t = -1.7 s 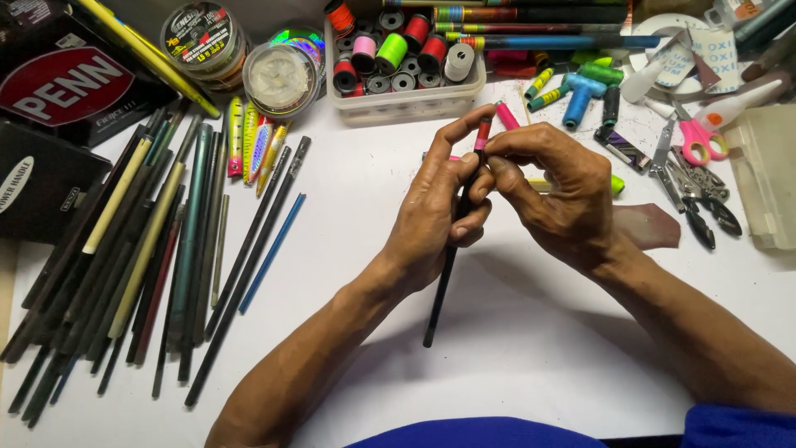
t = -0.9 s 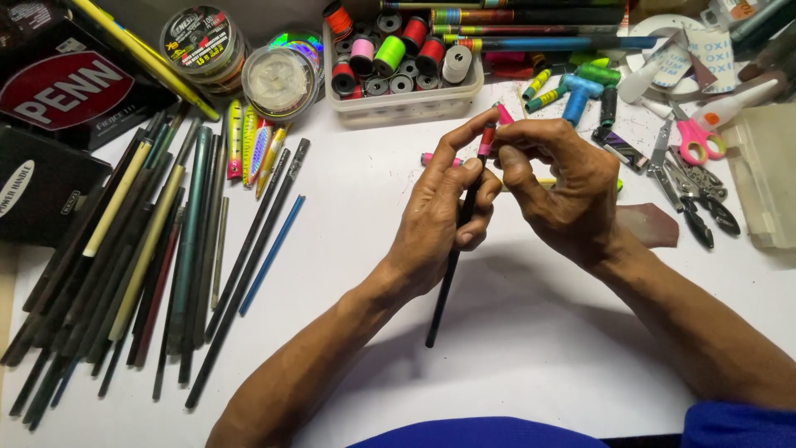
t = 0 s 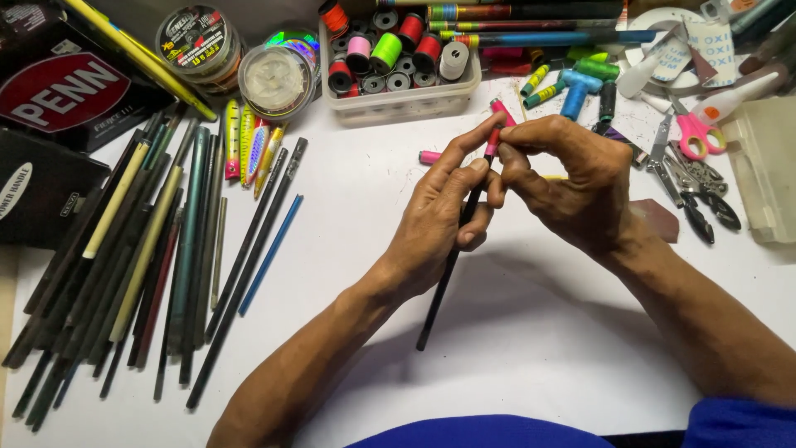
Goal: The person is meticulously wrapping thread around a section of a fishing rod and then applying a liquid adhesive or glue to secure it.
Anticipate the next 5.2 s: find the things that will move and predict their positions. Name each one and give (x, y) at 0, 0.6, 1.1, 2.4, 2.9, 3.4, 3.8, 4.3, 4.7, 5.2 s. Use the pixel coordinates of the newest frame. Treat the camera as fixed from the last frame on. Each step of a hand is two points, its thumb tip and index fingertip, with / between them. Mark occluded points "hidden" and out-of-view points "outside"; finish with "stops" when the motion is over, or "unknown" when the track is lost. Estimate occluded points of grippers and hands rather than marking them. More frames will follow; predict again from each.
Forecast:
black rod section with red and pink thread wrap: (459, 236) (456, 239) (457, 238) (461, 237) (458, 238) (463, 236) (458, 234) (454, 227) (448, 231) (444, 228)
left hand: (482, 163)/(501, 112) (481, 160)/(501, 115) (483, 160)/(500, 116) (485, 160)/(503, 114) (488, 159)/(511, 118) (483, 157)/(500, 104) (479, 157)/(496, 107) (479, 156)/(495, 102) (493, 165)/(506, 117) (489, 172)/(503, 166)
right hand: (503, 141)/(505, 140) (497, 147)/(502, 141) (498, 150)/(502, 144) (501, 153)/(509, 145) (501, 156)/(512, 147) (499, 157)/(508, 142) (492, 161)/(498, 157) (517, 137)/(518, 125) (502, 156)/(501, 142) (509, 144)/(512, 140)

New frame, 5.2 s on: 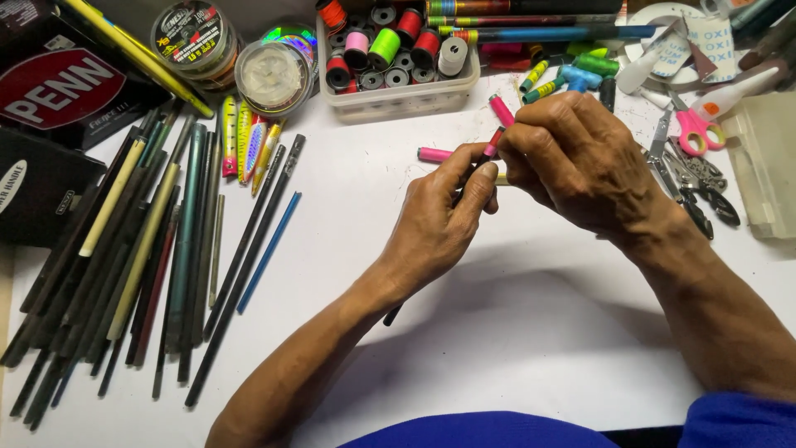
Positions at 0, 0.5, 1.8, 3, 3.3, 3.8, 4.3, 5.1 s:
black rod section with red and pink thread wrap: (444, 225) (449, 226) (467, 218) (459, 210) (458, 215) (451, 218) (442, 219) (440, 227)
left hand: (489, 169)/(503, 163) (475, 171)/(504, 144) (476, 147)/(507, 130) (482, 162)/(486, 103) (483, 162)/(495, 103) (475, 163)/(495, 110) (490, 166)/(499, 144) (486, 175)/(494, 143)
right hand: (509, 140)/(512, 136) (509, 133)/(511, 125) (487, 168)/(495, 171) (492, 148)/(494, 155) (535, 119)/(535, 135) (500, 149)/(502, 153) (505, 139)/(509, 130) (508, 135)/(512, 131)

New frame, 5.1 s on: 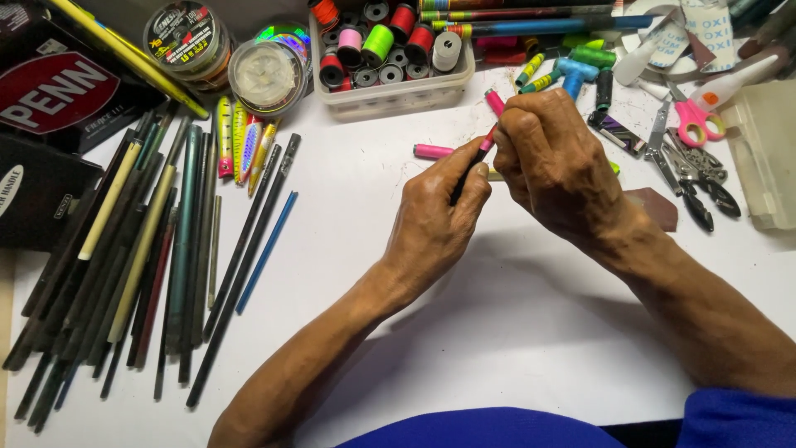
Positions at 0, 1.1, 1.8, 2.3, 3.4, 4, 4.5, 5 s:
black rod section with red and pink thread wrap: (434, 224) (401, 182) (402, 185) (403, 188) (420, 188) (420, 189) (424, 192) (439, 197)
yellow-handled craft knife: (496, 174) (518, 130) (494, 159) (493, 161) (528, 140) (505, 135) (507, 131) (520, 150)
left hand: (480, 170)/(487, 138) (448, 124)/(439, 124) (448, 136)/(441, 137) (448, 143)/(444, 142) (462, 137)/(466, 142) (460, 135)/(462, 143) (463, 141)/(465, 149) (450, 144)/(455, 102)
right hand: (500, 130)/(505, 125) (523, 115)/(514, 119) (478, 158)/(482, 149) (477, 157)/(484, 152) (508, 135)/(491, 142) (493, 138)/(486, 114) (498, 134)/(490, 107) (509, 153)/(510, 132)

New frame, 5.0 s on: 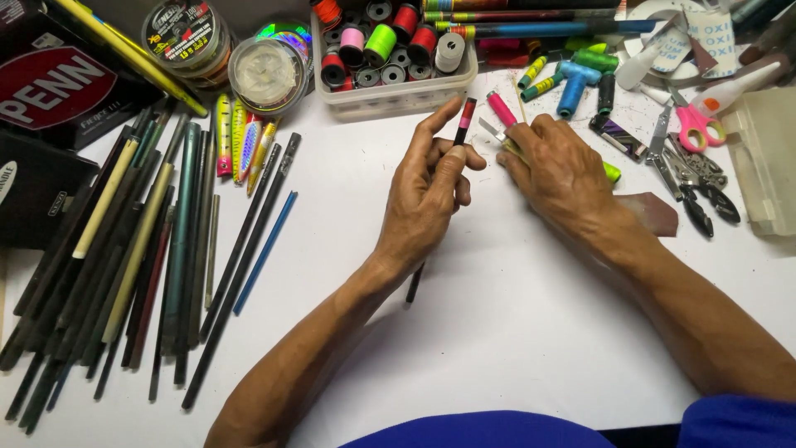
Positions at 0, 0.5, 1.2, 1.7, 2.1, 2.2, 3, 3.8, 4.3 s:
black rod section with red and pink thread wrap: (440, 200) (446, 213) (446, 215) (447, 216) (448, 220) (448, 220) (454, 227) stops
yellow-handled craft knife: (521, 154) (526, 156) (538, 162) stops
left hand: (453, 147)/(458, 105) (461, 156)/(474, 115) (463, 149)/(476, 97) (469, 150)/(479, 102) (470, 154)/(478, 104) (468, 151)/(478, 101) (478, 155)/(489, 104) (486, 158)/(494, 107) (480, 157)/(495, 105)
right hand: (509, 156)/(511, 135) (481, 142)/(481, 144) (485, 154)/(480, 142) (484, 156)/(481, 144) (484, 157)/(479, 145) (489, 155)/(485, 143) (494, 139)/(502, 123) (497, 139)/(507, 135) (507, 130)/(509, 111)

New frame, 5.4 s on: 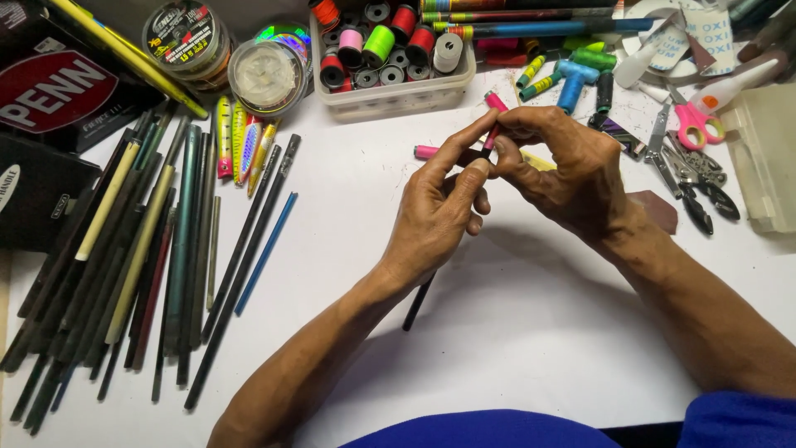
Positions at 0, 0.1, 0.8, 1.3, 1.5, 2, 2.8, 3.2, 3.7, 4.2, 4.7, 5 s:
black rod section with red and pink thread wrap: (451, 227) (453, 229) (455, 231) (455, 230) (456, 231) (454, 230) (452, 236) (429, 228) (432, 216) (440, 219) (445, 209) (445, 208)
dark patterned lighter: (621, 136) (621, 136) (621, 136) (621, 136) (621, 136) (621, 136) (621, 136) (621, 136) (621, 136) (621, 135) (643, 51) (507, 141)
left hand: (486, 162)/(498, 111) (487, 163)/(499, 113) (491, 164)/(495, 117) (491, 168)/(502, 120) (488, 167)/(502, 118) (492, 169)/(496, 118) (477, 168)/(496, 121) (461, 137)/(478, 151) (450, 132)/(478, 137) (458, 148)/(486, 123) (467, 145)/(492, 155) (459, 151)/(490, 169)
right hand: (496, 137)/(501, 117) (494, 141)/(502, 118) (492, 145)/(502, 117) (505, 135)/(504, 119) (503, 138)/(503, 116) (500, 143)/(504, 117) (492, 150)/(498, 120) (578, 78)/(585, 77) (640, 88)/(650, 79) (612, 138)/(637, 132) (628, 73)/(623, 46) (516, 108)/(488, 153)

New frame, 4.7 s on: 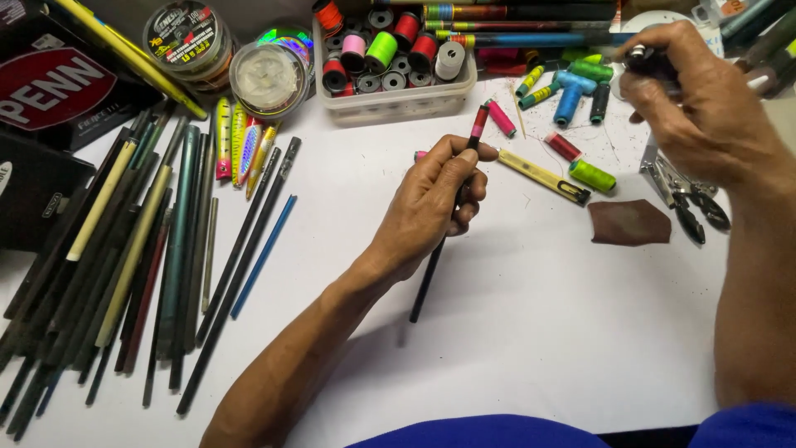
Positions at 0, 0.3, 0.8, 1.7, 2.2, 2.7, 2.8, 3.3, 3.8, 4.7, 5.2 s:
black rod section with red and pink thread wrap: (448, 214) (448, 213) (448, 212) (443, 202) (437, 202) (444, 208) (451, 210) (455, 219) (456, 225) (457, 230) (460, 222)
dark patterned lighter: (652, 65) (513, 149) (517, 155) (512, 159) (510, 161) (554, 129) (559, 130) (588, 136) (623, 143) stops
left hand: (471, 152)/(495, 161) (463, 157)/(493, 176) (465, 159)/(489, 181) (460, 156)/(476, 185) (477, 175)/(461, 175) (468, 162)/(491, 162) (473, 164)/(494, 146) (475, 164)/(500, 141) (480, 167)/(498, 137) (477, 172)/(500, 148) (476, 159)/(492, 139)
right hand: (628, 85)/(624, 58) (519, 116)/(489, 159) (512, 122)/(498, 165) (509, 135)/(495, 173) (507, 134)/(493, 173) (531, 109)/(533, 119) (546, 115)/(560, 122) (514, 133)/(507, 104) (498, 137)/(506, 118) (509, 134)/(501, 121) (492, 148)/(500, 139)

